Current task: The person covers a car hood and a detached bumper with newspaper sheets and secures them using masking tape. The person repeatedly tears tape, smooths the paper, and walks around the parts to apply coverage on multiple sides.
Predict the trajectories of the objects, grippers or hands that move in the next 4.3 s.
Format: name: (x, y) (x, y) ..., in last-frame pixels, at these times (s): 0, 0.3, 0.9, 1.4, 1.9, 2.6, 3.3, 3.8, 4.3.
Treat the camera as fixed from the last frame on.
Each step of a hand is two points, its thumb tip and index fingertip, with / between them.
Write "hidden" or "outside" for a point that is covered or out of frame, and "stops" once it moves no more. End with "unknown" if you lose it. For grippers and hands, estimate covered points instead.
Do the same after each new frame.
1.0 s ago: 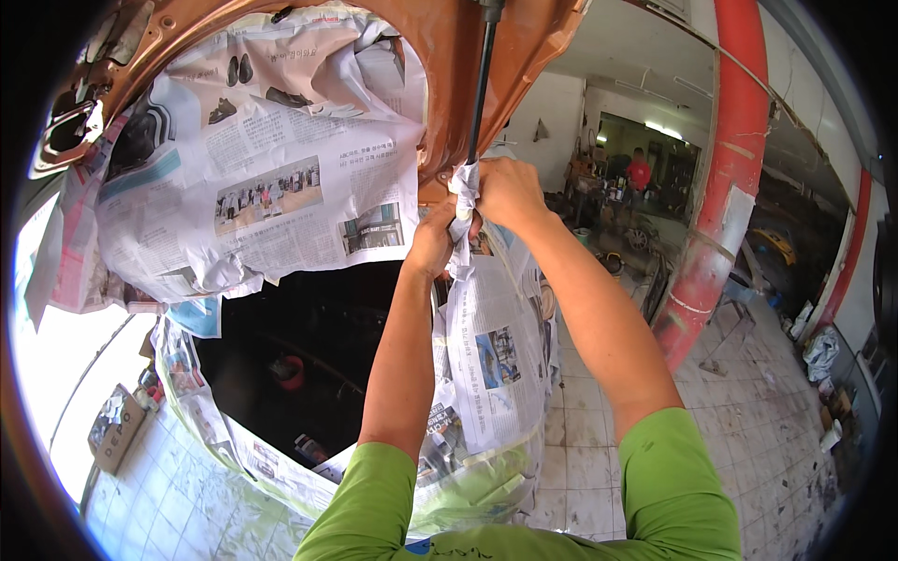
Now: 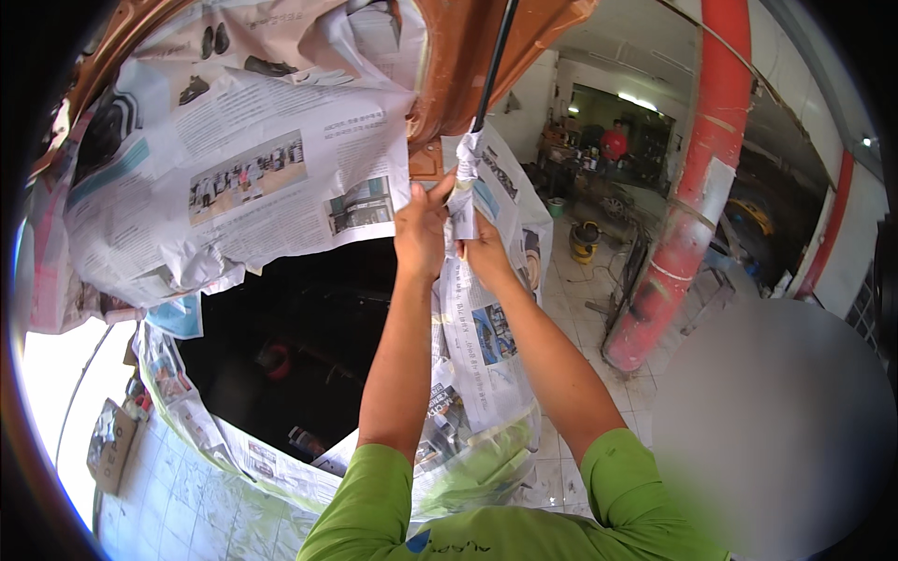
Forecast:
masking tape roll: hidden (474, 210) outside hidden hidden outside (258, 516) (142, 428) (131, 399)
small newspaper sheet: hidden hidden hidden hidden hidden outside (223, 550) (131, 470) (97, 385)
left hand: (425, 185)/(447, 172) (472, 182)/(451, 147) unknown
right hand: (454, 220)/(449, 201) (429, 220)/(439, 209) outside/(611, 549) unknown

